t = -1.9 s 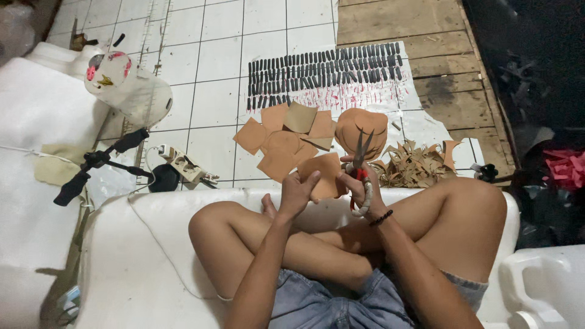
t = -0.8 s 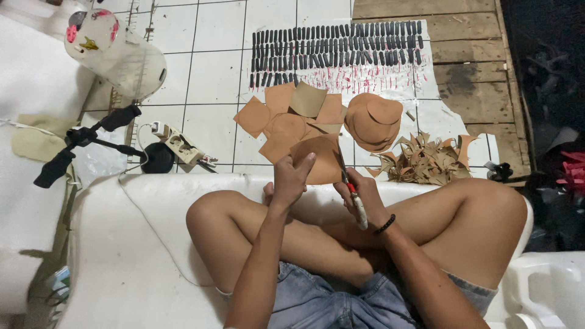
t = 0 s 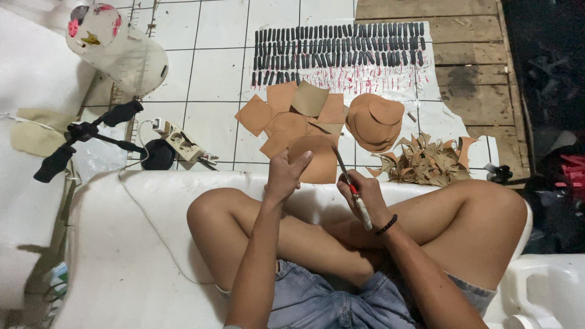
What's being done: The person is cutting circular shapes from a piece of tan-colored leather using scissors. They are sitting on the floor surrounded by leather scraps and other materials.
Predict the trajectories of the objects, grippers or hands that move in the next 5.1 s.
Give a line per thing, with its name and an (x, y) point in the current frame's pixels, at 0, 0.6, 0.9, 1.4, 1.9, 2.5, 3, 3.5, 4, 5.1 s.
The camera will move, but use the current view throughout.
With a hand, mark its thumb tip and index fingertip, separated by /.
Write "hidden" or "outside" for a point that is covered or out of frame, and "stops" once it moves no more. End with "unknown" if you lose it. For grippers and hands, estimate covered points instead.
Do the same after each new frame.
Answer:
left hand: (311, 152)/(307, 159) (316, 154)/(312, 152) (320, 154)/(317, 159) (317, 152)/(315, 157) (313, 151)/(310, 155) (321, 159)/(317, 151) (317, 154)/(317, 159) (321, 158)/(320, 162) (317, 155)/(313, 158) (317, 163)/(308, 173)

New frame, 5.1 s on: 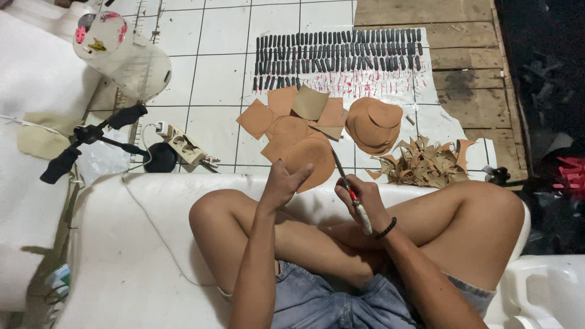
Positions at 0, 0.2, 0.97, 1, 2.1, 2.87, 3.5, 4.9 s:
red-handled scissors: (350, 189) (350, 190) (348, 191) (348, 191) (359, 180) (345, 190) stops
tan leather piece: (309, 162) (309, 162) (305, 154) (306, 154) (329, 163) (312, 160) (316, 161) (315, 157)
left hand: (315, 165)/(307, 175) (316, 164)/(304, 176) (302, 155)/(303, 153) (300, 155)/(304, 152) (341, 172)/(342, 167) (320, 163)/(316, 153) (325, 170)/(318, 154) (327, 168)/(320, 155)
right hand: (337, 187)/(339, 189) (339, 187)/(340, 189) (337, 188)/(338, 190) (337, 187)/(338, 190) (347, 172)/(350, 184) (333, 182)/(326, 198) (340, 176)/(335, 189) (336, 180)/(331, 190)

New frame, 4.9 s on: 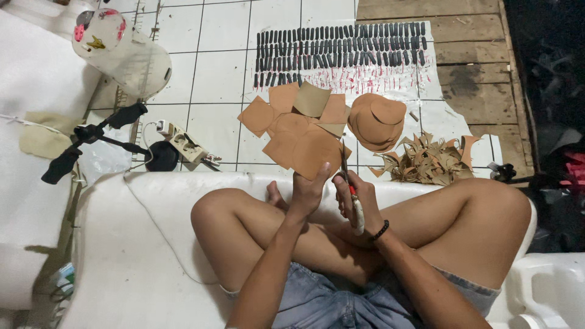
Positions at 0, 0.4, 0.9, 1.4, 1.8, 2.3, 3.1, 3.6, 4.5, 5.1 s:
left hand: (328, 166)/(321, 153) (326, 163)/(323, 153) (321, 158)/(316, 155) (330, 167)/(324, 157) (329, 167)/(323, 157) (325, 168)/(318, 154) (323, 167)/(318, 157) (318, 165)/(312, 157) (318, 157)/(317, 164) (330, 161)/(327, 173)

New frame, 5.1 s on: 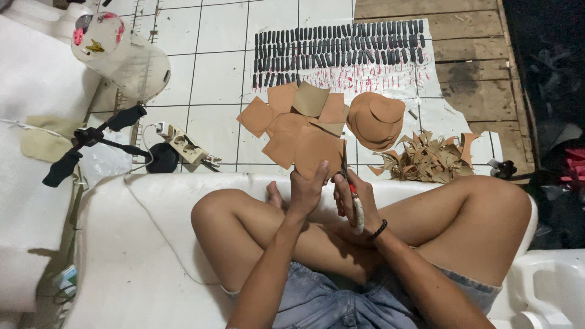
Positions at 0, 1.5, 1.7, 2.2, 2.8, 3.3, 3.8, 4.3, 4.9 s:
tan leather piece: (318, 153) (318, 155) (316, 153) (311, 152) (317, 154) (314, 152) (311, 150) (303, 148) (312, 154)
left hand: (328, 160)/(325, 172) (327, 163)/(323, 173) (324, 158)/(321, 171) (320, 158)/(316, 167) (325, 160)/(321, 172) (321, 160)/(319, 172) (316, 159)/(312, 166) (314, 156)/(305, 148) (326, 165)/(320, 156)

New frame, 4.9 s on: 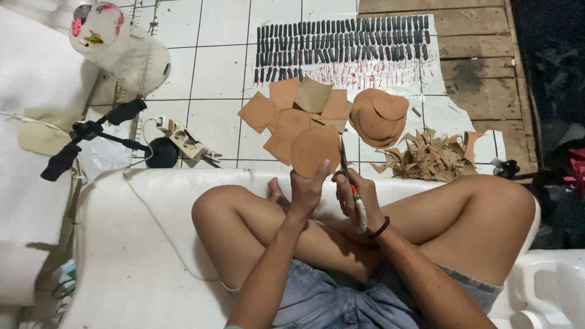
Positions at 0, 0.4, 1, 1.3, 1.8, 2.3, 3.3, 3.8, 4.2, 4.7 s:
left hand: (330, 163)/(323, 154) (324, 157)/(320, 157) (325, 159)/(320, 151) (330, 163)/(323, 151) (327, 161)/(319, 150) (319, 155)/(312, 154) (324, 159)/(317, 151) (327, 158)/(321, 153) (330, 162)/(324, 153) (324, 159)/(318, 150)

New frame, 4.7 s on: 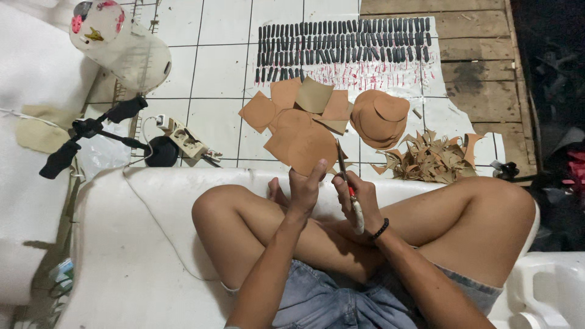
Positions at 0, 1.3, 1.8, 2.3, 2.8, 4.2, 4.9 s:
red-handled scissors: (348, 186) (358, 176) (399, 152) (435, 175) (443, 170) (376, 173) (362, 186)
tan leather piece: (312, 152) (328, 155) (376, 116) stops
tan leather square: (276, 146) (276, 146) (276, 146) (276, 146) (276, 146) (338, 171) (327, 159)
bunch of leather offcuts: hidden hidden (333, 166) (343, 169) (373, 160) hidden hidden
left hand: (325, 160)/(320, 151) (333, 172)/(331, 161) (302, 152)/(295, 138) (341, 171)/(338, 153) (371, 151)/(368, 153) (336, 171)/(326, 159) (327, 164)/(327, 171)
right hand: (338, 177)/(334, 185) (347, 167)/(348, 177) (388, 139)/(388, 147) (427, 157)/(421, 163) (439, 152)/(431, 154) (364, 163)/(359, 168) (349, 188)/(352, 190)

